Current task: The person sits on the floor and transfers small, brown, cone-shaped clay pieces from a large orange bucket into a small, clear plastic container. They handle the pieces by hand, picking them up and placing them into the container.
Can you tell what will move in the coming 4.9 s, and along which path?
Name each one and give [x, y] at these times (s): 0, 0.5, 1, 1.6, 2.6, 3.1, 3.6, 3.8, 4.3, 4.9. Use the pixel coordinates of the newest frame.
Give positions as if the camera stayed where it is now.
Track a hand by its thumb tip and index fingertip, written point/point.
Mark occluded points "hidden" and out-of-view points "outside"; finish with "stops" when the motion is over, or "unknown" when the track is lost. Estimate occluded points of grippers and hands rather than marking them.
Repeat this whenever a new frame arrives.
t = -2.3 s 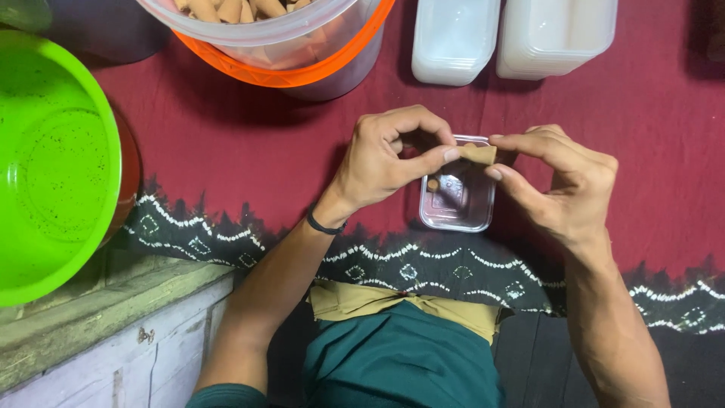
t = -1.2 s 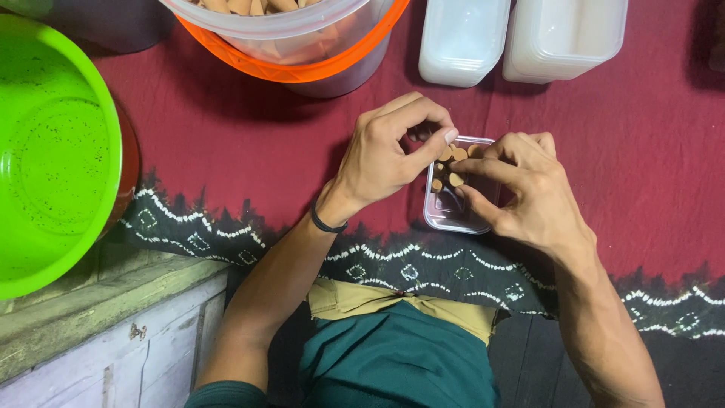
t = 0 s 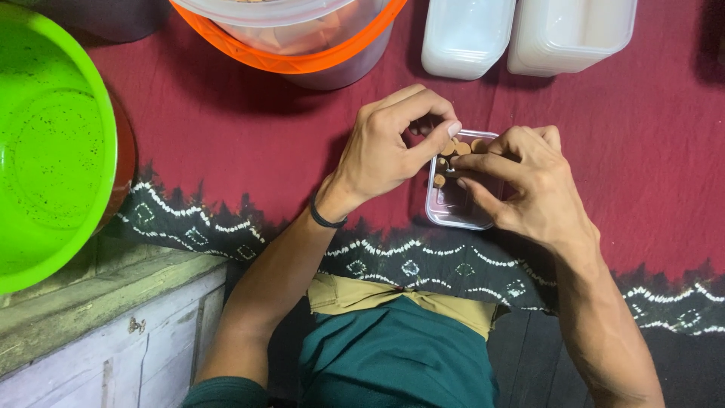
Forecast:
small brown clay cone: [457, 173] [459, 202] [459, 198] hidden [465, 197] [454, 208] [454, 208] [440, 214] hidden hidden
left hand: [455, 122]/[448, 126] [458, 156]/[463, 154] [451, 124]/[450, 123] [443, 119]/[442, 123] [456, 151]/[458, 150] [477, 176]/[482, 167] [450, 119]/[449, 120] [447, 119]/[450, 119] [445, 121]/[447, 124] [447, 122]/[448, 127]
right hand: [461, 184]/[460, 161] [491, 190]/[502, 182] [468, 199]/[489, 190] [453, 201]/[482, 203] [486, 190]/[484, 181] [509, 164]/[504, 156] [468, 213]/[472, 194] [437, 201]/[467, 189] [445, 200]/[472, 203] [463, 206]/[474, 175]

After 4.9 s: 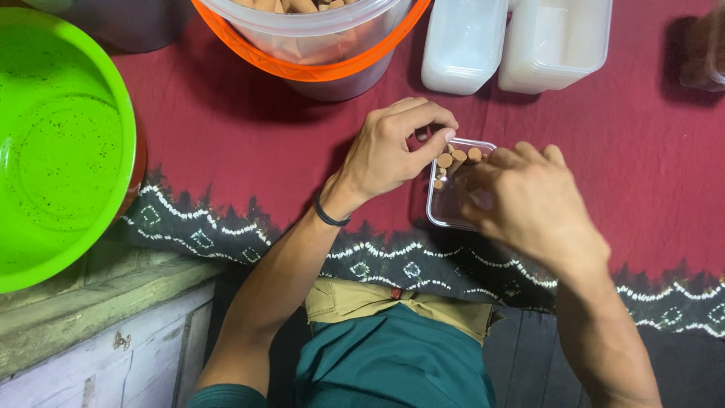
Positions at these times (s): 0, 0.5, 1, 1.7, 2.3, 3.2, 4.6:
small brown clay cone: hidden [477, 181] [460, 178] [448, 169] stops
right hand: [461, 209]/[470, 181] [475, 194]/[483, 175] [459, 186]/[475, 184] stops

